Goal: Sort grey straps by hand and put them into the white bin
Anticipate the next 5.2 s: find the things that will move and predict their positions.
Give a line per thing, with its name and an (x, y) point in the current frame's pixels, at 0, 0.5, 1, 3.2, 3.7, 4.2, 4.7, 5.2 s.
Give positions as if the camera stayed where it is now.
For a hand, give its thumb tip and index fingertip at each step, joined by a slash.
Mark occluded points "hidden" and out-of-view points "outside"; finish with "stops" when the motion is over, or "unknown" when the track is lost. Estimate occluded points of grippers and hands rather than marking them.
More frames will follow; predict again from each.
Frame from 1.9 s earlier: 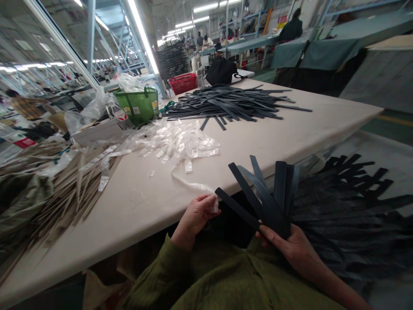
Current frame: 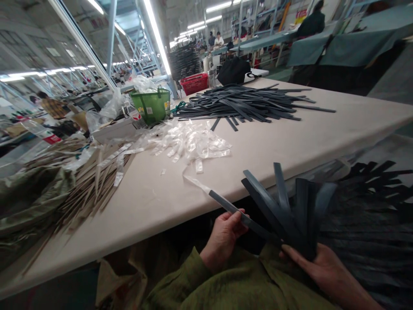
bundle of grey straps: (300, 237) (298, 237) (293, 235) hidden hidden (271, 208) (276, 202) (266, 222)
grey strap: (261, 232) (262, 234) (262, 237) (250, 225) (256, 239) (242, 210) (232, 196) (239, 220)
clear plastic sleeve: (205, 189) (216, 201) (218, 205) (200, 191) (209, 200) (191, 167) (159, 147) (198, 188)
left hand: (241, 211)/(243, 212) (256, 227)/(257, 226) (257, 229)/(258, 228) (238, 213)/(237, 213) (256, 236)/(253, 234) (212, 174)/(208, 175) (201, 170)/(200, 170) (232, 211)/(231, 212)

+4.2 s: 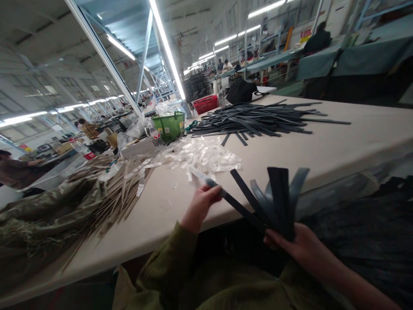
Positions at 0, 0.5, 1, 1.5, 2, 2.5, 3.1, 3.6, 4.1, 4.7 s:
bundle of grey straps: (281, 220) (286, 213) (278, 234) (290, 231) (333, 233) (280, 247) outside outside outside outside
grey strap: (252, 220) (242, 206) (251, 231) (264, 236) (254, 238) (227, 203) (266, 281) (328, 283) (378, 268) outside
clear plastic sleeve: (203, 178) (177, 162) (210, 198) (218, 195) (213, 193) (211, 187) (262, 278) (334, 277) (378, 268) outside
left hand: (222, 184)/(218, 186) (212, 181)/(212, 182) (242, 220)/(242, 223) (254, 226)/(251, 227) (246, 221)/(242, 223) (250, 229)/(250, 224) (242, 191)/(244, 189) (346, 276)/(352, 278) (325, 274)/(331, 265) (247, 240)/(243, 226)
right hand: (266, 228)/(268, 240) (270, 223)/(278, 242) (271, 244)/(282, 261) (280, 247)/(283, 260) (303, 246)/(299, 244) (274, 250)/(267, 248) (394, 281)/(369, 278) (375, 253)/(342, 243) outside outside

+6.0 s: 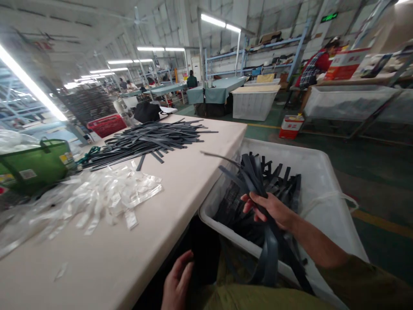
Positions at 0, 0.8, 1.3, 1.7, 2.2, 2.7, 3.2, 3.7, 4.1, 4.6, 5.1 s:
bundle of grey straps: (261, 198) (210, 220) (206, 216) (165, 224) (154, 228) (143, 214) (134, 179) (124, 171) (123, 170) (125, 173) (201, 200)
grey strap: hidden (196, 223) (193, 215) (143, 231) (135, 244) (120, 227) (109, 183) (96, 171) (94, 166) (103, 173) (186, 201)
clear plastic sleeve: hidden (119, 212) (122, 217) (129, 240) (137, 252) (135, 240) (137, 216) (139, 219) (138, 229) (131, 234) outside
left hand: (192, 262)/(191, 252) (161, 222)/(165, 219) (123, 239)/(127, 236) (146, 254)/(151, 247) (148, 256)/(154, 247) (146, 245)/(136, 236) (154, 235)/(154, 231) (160, 248)/(157, 249) (157, 262)/(158, 258) (150, 260)/(156, 263) outside
right hand: (246, 194)/(240, 202) (198, 228)/(202, 240) (193, 217)/(193, 229) (149, 235)/(152, 242) (144, 247)/(152, 247) (131, 235)/(137, 234) (118, 195)/(122, 195) (108, 181)/(113, 181) (107, 177)/(111, 179) (112, 183)/(117, 184) (186, 207)/(188, 212)

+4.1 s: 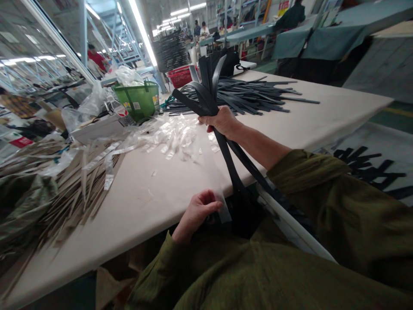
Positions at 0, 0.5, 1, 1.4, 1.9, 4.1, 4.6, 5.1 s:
bundle of grey straps: (212, 116) (211, 121) (288, 176) (276, 199) (260, 199) hidden hidden (277, 212)
grey strap: (192, 105) (194, 115) (265, 169) (254, 195) (242, 194) (244, 209) (248, 210) (248, 212)
clear plastic sleeve: (214, 172) (206, 173) (132, 143) (190, 158) (206, 168) (208, 192) stops
left hand: (224, 204)/(221, 201) (217, 199)/(219, 203) (102, 87)/(105, 86) (204, 164)/(205, 169) (223, 176)/(220, 179) (258, 215)/(260, 214) (261, 215)/(261, 215) (260, 216)/(261, 218)
right hand: (198, 119)/(201, 122) (199, 127)/(201, 129) (267, 174)/(261, 180) (261, 201)/(259, 213) (250, 201)/(249, 211) unknown

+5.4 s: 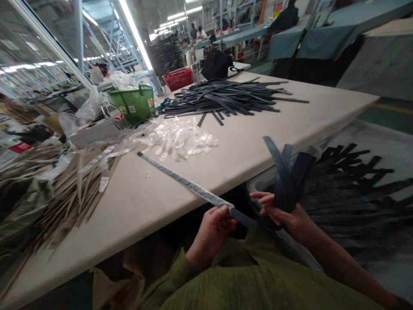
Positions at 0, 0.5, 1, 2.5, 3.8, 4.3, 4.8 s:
bundle of grey straps: (287, 194) (263, 214) (318, 204) (384, 212) outside (360, 200) (291, 215)
grey strap: (236, 214) (220, 205) (232, 234) (314, 216) outside hidden hidden
clear plastic sleeve: (188, 184) (188, 184) (223, 229) (314, 216) outside hidden hidden
left hand: (226, 205)/(229, 207) (204, 191)/(211, 190) (192, 170)/(193, 166) (297, 222)/(298, 227) (240, 229)/(243, 222) (234, 230)/(237, 225) unknown
right hand: (264, 202)/(258, 201) (243, 214)/(239, 216) (297, 202)/(285, 211) (349, 201)/(321, 199) outside (339, 177)/(338, 182) (288, 210)/(289, 208)

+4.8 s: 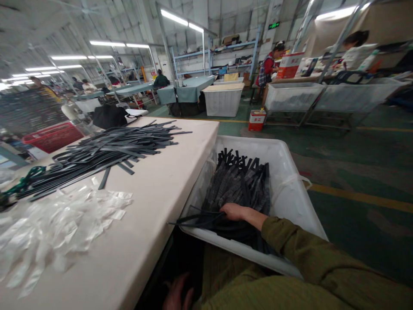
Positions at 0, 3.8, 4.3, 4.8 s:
bundle of grey straps: (223, 220) hidden (192, 204) (190, 203)
clear plastic sleeve: hidden hidden (104, 202) (79, 212)

